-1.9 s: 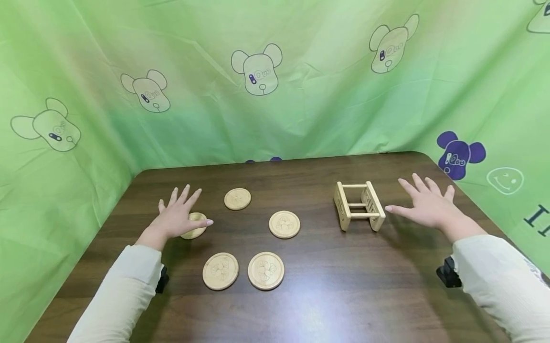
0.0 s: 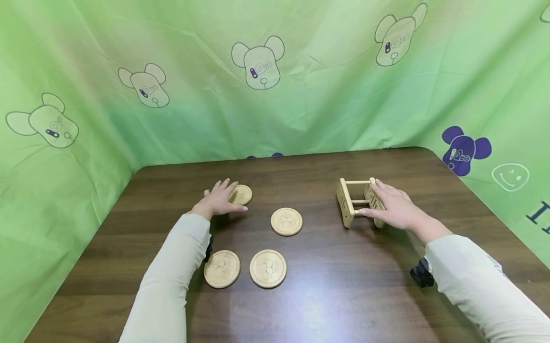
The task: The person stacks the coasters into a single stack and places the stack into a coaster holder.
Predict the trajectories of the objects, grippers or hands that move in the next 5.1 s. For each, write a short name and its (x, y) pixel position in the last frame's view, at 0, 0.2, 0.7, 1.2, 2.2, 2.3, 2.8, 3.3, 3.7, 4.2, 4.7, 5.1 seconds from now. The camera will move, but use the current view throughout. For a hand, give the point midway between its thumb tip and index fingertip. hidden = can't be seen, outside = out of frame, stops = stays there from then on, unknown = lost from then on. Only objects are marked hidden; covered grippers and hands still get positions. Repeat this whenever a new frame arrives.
round wooden coaster: (240, 195) (240, 195) (240, 195) (240, 194) (238, 198) (238, 198) (239, 206) (247, 213) (246, 219) stops
left hand: (256, 194) (256, 194) (257, 194) (258, 194) (254, 198) (254, 199) (254, 205) (263, 212) (263, 218) unknown

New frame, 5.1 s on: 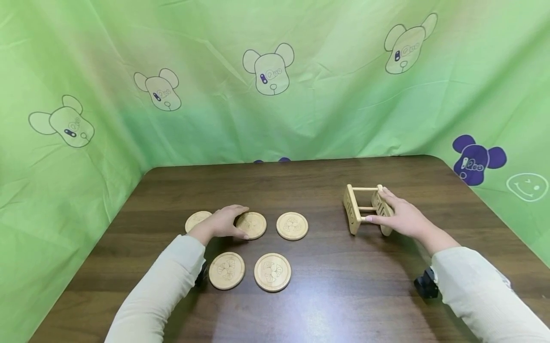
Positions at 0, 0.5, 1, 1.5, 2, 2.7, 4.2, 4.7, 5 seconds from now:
round wooden coaster: (198, 222) (198, 222) (198, 222) (203, 222) (203, 222) (203, 222) (228, 218) (239, 219) (244, 218)
left hand: (263, 221) (248, 219) (230, 219) (224, 223) (223, 223) (223, 223) (250, 218) (260, 218) (265, 218)

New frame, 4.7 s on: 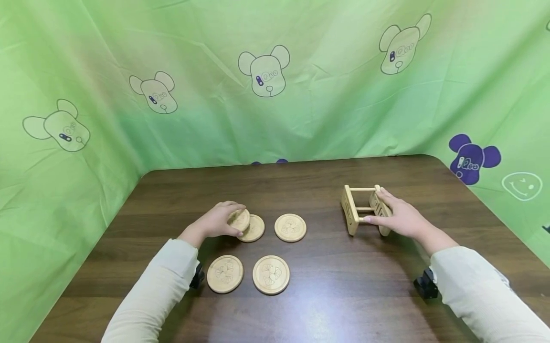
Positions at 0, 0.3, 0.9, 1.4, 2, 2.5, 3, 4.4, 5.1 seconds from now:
round wooden coaster: (236, 221) (241, 221) (247, 223) (248, 225) stops
left hand: (258, 220) (263, 220) (269, 223) (271, 227) (272, 226) (281, 221) (296, 222) (316, 230) (314, 228)

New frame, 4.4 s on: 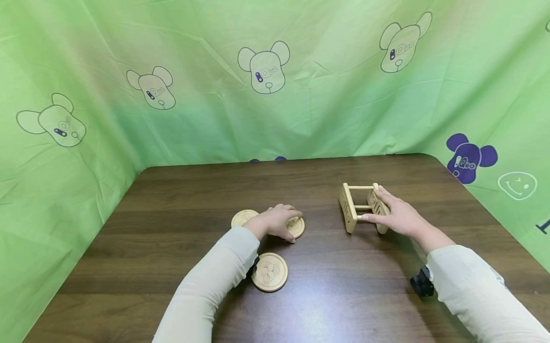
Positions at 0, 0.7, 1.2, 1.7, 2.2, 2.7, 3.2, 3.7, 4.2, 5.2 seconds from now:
round wooden coaster: (290, 226) (289, 224) (284, 217) (266, 215) (253, 217) (248, 219) stops
left hand: (314, 228) (312, 226) (306, 219) (289, 215) (276, 217) (270, 219) (269, 222) (270, 222) (266, 220) (257, 243)

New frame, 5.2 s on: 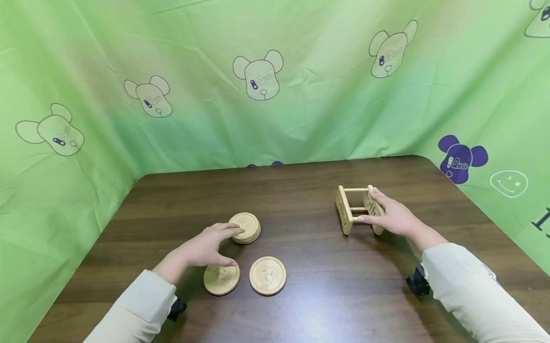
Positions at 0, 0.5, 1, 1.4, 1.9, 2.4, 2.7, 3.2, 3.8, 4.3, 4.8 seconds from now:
round wooden coaster: (222, 276) (222, 276) (222, 276) (221, 275) (222, 275) (226, 267) (230, 260) (236, 240) (238, 223) (240, 221) (243, 223)
left hand: (255, 246) (250, 260) (246, 275) (243, 279) (244, 277) (247, 268) (251, 259) (256, 240) (259, 222) stops

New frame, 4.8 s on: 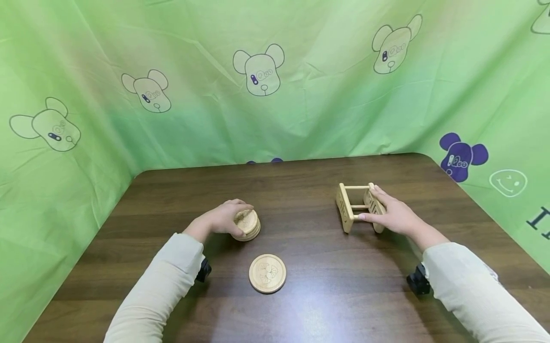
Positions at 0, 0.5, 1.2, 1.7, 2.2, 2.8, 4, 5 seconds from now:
round wooden coaster: (267, 272) (267, 272) (267, 272) (267, 272) (267, 272) (267, 272) (267, 273) (261, 252)
left hand: (263, 220) (262, 222) (263, 223) (266, 234) (276, 248) (282, 267) (286, 275) (280, 252)

